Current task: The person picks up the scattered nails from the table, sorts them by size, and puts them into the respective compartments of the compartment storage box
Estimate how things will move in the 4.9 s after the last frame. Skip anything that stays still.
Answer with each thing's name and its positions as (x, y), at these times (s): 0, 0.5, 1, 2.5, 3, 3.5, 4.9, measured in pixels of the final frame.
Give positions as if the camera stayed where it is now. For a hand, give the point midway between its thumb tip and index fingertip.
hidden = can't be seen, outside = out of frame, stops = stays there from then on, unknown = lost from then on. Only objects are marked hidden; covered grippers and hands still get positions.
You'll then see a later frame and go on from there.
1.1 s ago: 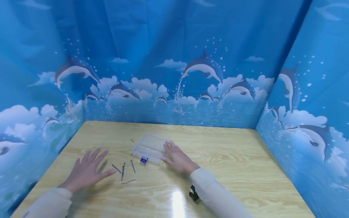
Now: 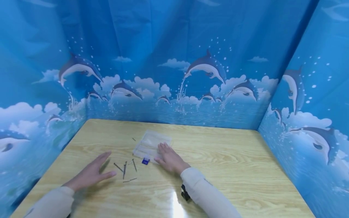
long metal nail: (118, 167) (118, 167) (118, 167) (119, 168) (117, 167) (118, 158) (148, 144)
left hand: (112, 162) (113, 164) (114, 165) (114, 165) (112, 162) (111, 155) (142, 142)

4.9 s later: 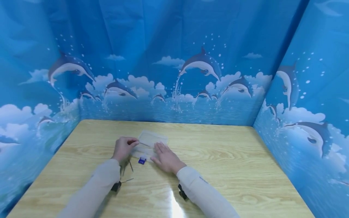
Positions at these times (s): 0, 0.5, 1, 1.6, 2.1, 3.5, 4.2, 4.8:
left hand: (137, 142) (139, 144) (139, 145) (139, 144) (130, 147) (120, 168) stops

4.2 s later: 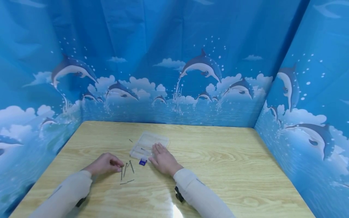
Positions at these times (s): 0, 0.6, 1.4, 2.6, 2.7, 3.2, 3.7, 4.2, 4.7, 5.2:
long metal nail: (122, 173) (121, 175) (124, 177) (122, 173) (123, 170) (133, 151) (143, 145) (145, 148) stops
left hand: (121, 169) (122, 169) (121, 171) (118, 168) (119, 166) (126, 148) (135, 143) (139, 145) stops

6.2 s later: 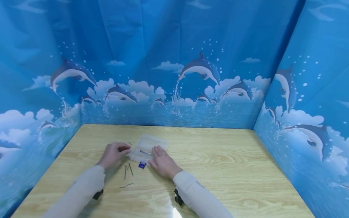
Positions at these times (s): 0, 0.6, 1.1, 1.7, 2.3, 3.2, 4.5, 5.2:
long metal nail: (125, 172) (125, 172) (125, 172) (126, 172) (128, 173) (129, 174) (138, 150) (143, 147)
left hand: (130, 149) (124, 167) (126, 168) (126, 168) (125, 169) (125, 169) (132, 147) (136, 146)

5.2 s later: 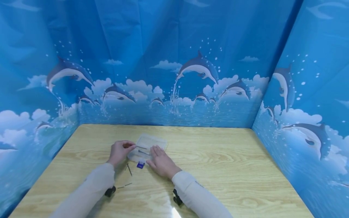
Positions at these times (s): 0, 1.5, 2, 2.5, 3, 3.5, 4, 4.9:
left hand: (134, 145) (137, 147) (137, 147) (130, 149) (125, 160) (126, 166) stops

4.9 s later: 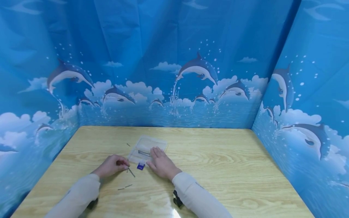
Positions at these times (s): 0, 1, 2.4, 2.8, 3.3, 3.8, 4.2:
long metal nail: (131, 172) (131, 170) (136, 149) (140, 148) (143, 151) stops
left hand: (128, 167) (126, 166) (130, 146) (134, 145) (136, 148) stops

